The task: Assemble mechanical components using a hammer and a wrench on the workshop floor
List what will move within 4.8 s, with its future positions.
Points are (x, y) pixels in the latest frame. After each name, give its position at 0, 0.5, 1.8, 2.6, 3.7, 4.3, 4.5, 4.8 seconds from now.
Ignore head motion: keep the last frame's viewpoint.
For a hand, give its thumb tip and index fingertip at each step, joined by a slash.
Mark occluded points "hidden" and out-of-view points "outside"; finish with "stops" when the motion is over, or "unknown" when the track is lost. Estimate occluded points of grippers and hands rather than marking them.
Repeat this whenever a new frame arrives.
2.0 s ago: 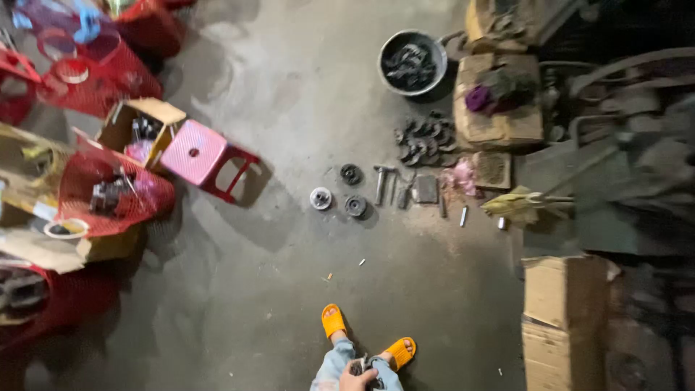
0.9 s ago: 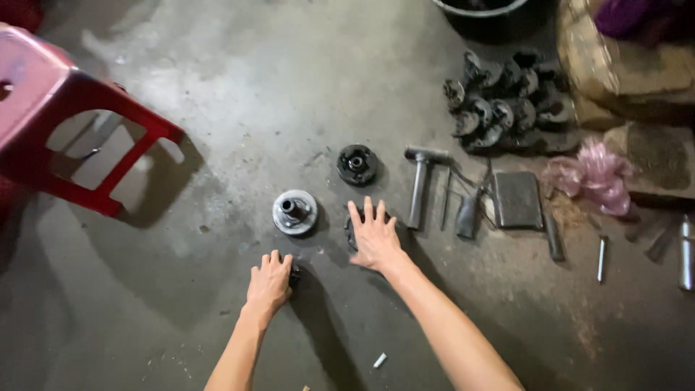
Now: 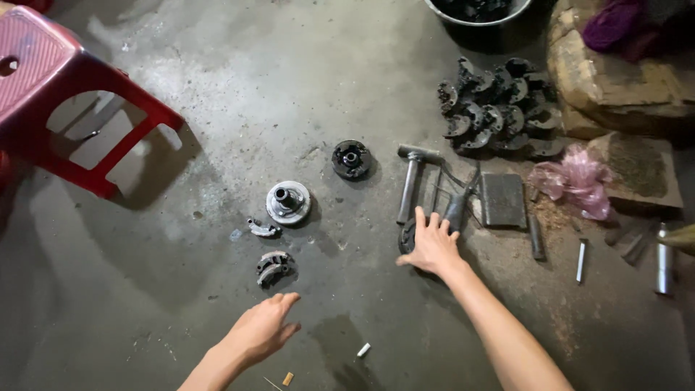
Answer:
black clutch hub plate: (351, 159) (342, 146) (335, 272) (335, 272) (330, 274) (335, 270) stops
grey round clutch assembly: (420, 239) (439, 233) (392, 201) (355, 187) stops
black-handled pick tool: (455, 210) (455, 210) (455, 210) (451, 213) (394, 308) (380, 307) (382, 306) (397, 274)
left hand: (294, 330)/(294, 298) (262, 359)/(260, 330) (284, 351)/(284, 326) (281, 353)/(278, 329) (345, 295)/(333, 249) (356, 294)/(336, 252) stops
right hand: (397, 258)/(419, 204) (342, 177)/(352, 135) (382, 230)/(394, 174) (449, 213)/(468, 206) (386, 312)/(380, 294) (369, 304)/(362, 292) (369, 301)/(362, 290) (376, 293)/(371, 286)

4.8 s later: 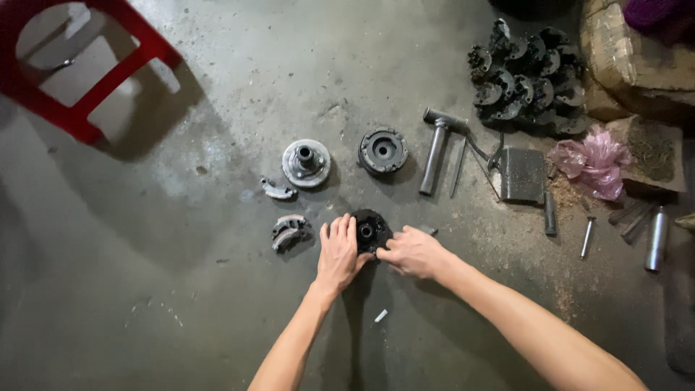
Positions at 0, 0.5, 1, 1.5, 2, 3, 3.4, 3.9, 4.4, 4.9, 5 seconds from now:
black-handled pick tool: (413, 242) (400, 263) (416, 266) (397, 260) (432, 261) (429, 263) (429, 261) (424, 255) (415, 234) (403, 260) (401, 265)
left hand: (371, 261)/(352, 219) (373, 255)/(355, 216) (372, 254)/(357, 221) (371, 255)/(356, 221) (370, 255)/(370, 249) (383, 251)/(363, 204) (370, 257)/(357, 207) (364, 254)/(361, 206) (373, 254)/(358, 213) stops
right hand: (390, 260)/(385, 253) (386, 253)/(383, 253) (390, 258)/(386, 254) (383, 249)/(378, 252) (415, 250)/(413, 254) (415, 257)/(415, 260) (401, 260)/(394, 246) (397, 258)/(389, 246) (397, 254)/(388, 246) (387, 256)/(384, 254) (386, 255)/(384, 256)

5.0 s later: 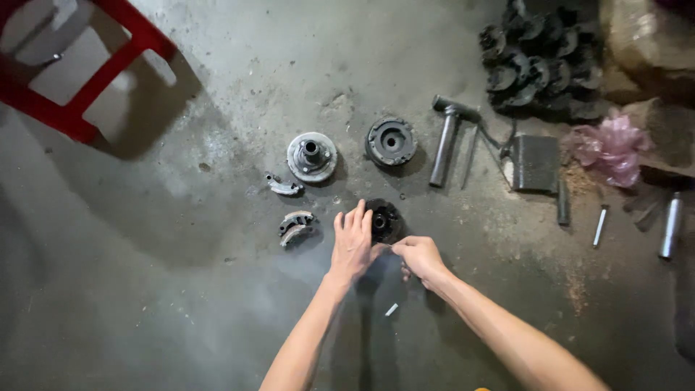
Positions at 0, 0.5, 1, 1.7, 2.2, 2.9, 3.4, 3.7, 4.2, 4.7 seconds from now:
black clutch hub plate: (379, 220) (382, 219) (381, 219) (368, 216) (371, 216) (372, 217) (372, 208) (365, 213) (371, 215) (370, 218)
metal hammer: (446, 138) (446, 138) (446, 138) (446, 138) (446, 138) (446, 138) (446, 138) (446, 138) (468, 122) (413, 227)
black-handled pick tool: (413, 261) (455, 246) (454, 242) (443, 253) (430, 242) (413, 256) (492, 253) stops
left hand: (386, 251)/(368, 213) (397, 247)/(397, 245) (400, 213)/(387, 193) (372, 245)/(367, 194) (375, 246)/(368, 207) (379, 245)/(370, 216) (391, 234)/(393, 231) (402, 201)/(404, 196) (383, 249)/(355, 200) (390, 242)/(360, 193)
right hand: (396, 250)/(394, 250) (436, 238)/(437, 243) (436, 237)/(437, 245) (406, 249)/(402, 236) (399, 246)/(389, 235) (391, 246)/(389, 244) (461, 237)/(471, 217) (455, 190)/(463, 182) (452, 156)/(451, 156) (413, 249)/(412, 220)

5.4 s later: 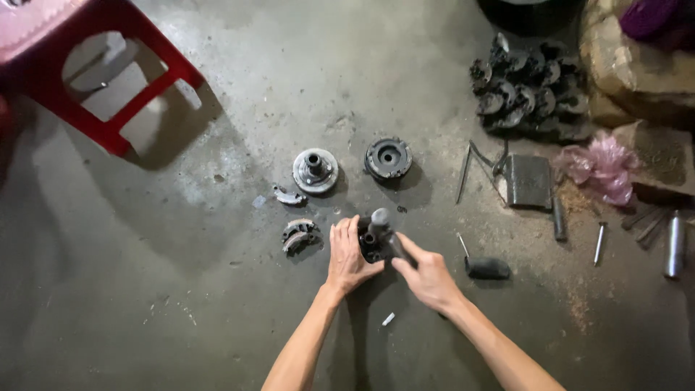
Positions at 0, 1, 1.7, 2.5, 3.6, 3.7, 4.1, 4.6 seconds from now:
metal hammer: (393, 242) (416, 308) (416, 308) (415, 311) (386, 233) (386, 238) (390, 236) (392, 240)
left hand: (382, 260)/(358, 212) (344, 232)/(340, 231) (346, 233)/(340, 233) (401, 215)/(402, 210) (380, 256)/(353, 204) (381, 254)/(356, 202) (384, 257)/(361, 203) (383, 250)/(355, 196)
right hand: (397, 264)/(396, 235) (366, 237)/(372, 240) (408, 208)/(403, 206) (428, 328)/(426, 305) (387, 252)/(384, 221) (389, 256)/(386, 227) (396, 254)/(392, 226) (396, 259)/(394, 228)

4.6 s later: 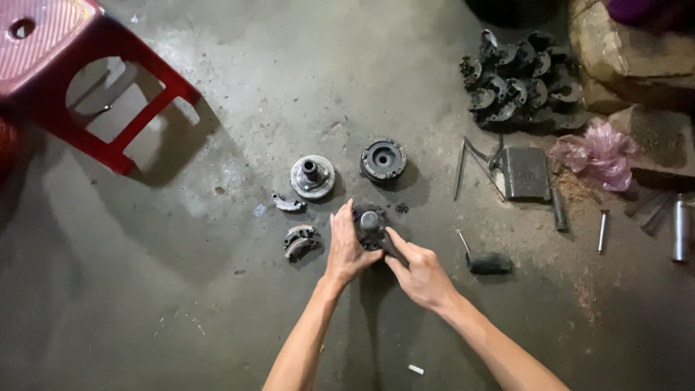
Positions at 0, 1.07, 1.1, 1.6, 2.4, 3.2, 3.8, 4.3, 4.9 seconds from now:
black clutch hub plate: (368, 228) (386, 246) (385, 246) (366, 247) (361, 243) (360, 237) stops
metal hammer: (386, 242) (430, 303) (431, 301) (427, 305) (427, 305) (427, 305) (427, 305) (444, 312) (445, 317)
curved silver clutch shoe: (300, 247) (300, 247) (300, 247) (300, 247) (300, 247) (300, 247) (300, 247) (299, 243) (392, 255)
left hand: (380, 253)/(350, 201) (381, 240)/(376, 211) (375, 243)/(373, 217) (368, 255)/(368, 249) (365, 249)/(361, 244) (359, 243)/(359, 234) (336, 237)/(337, 219) (297, 254)/(289, 251) (357, 249)/(351, 238)
right hand: (391, 261)/(388, 231) (426, 312)/(429, 294) (423, 306)/(428, 288) (384, 263)/(381, 254) (380, 266)/(377, 261) (376, 252)/(374, 245) (394, 277)/(403, 251) (422, 298)/(422, 288) (383, 262)/(386, 236)

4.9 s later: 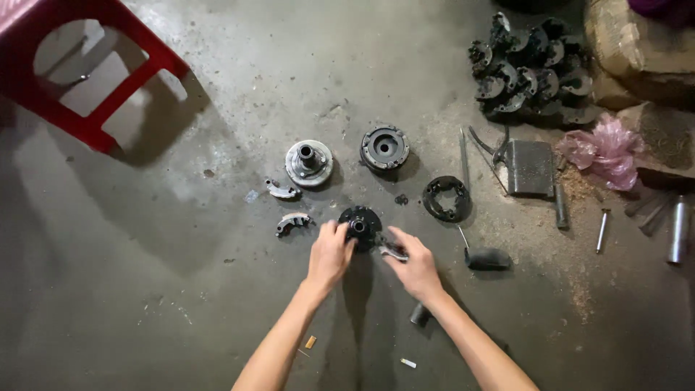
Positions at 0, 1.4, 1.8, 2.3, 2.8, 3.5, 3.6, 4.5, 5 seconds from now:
curved silver clutch shoe: (393, 252) (372, 252) (355, 254) (357, 260) (370, 271) stops
curved silver clutch shoe: (293, 222) (397, 211) (377, 221) (327, 206) (336, 206) stops
curved silver clutch shoe: (282, 191) (282, 191) (282, 191) (275, 193) (300, 210) (385, 238) (385, 236) (387, 237) (392, 240)
left hand: (356, 244)/(350, 233) (357, 230)/(351, 214) (360, 226)/(355, 216) (288, 209)/(287, 195) (308, 222)/(303, 208) (366, 240)/(359, 228) stops
right hand: (384, 259)/(387, 232) (389, 221)/(389, 201) (378, 232)/(374, 213) (361, 256)/(360, 237) (390, 235)/(380, 230) (382, 242)/(376, 224) (384, 240)/(376, 224) (387, 245)/(378, 230) (392, 248)/(386, 224)

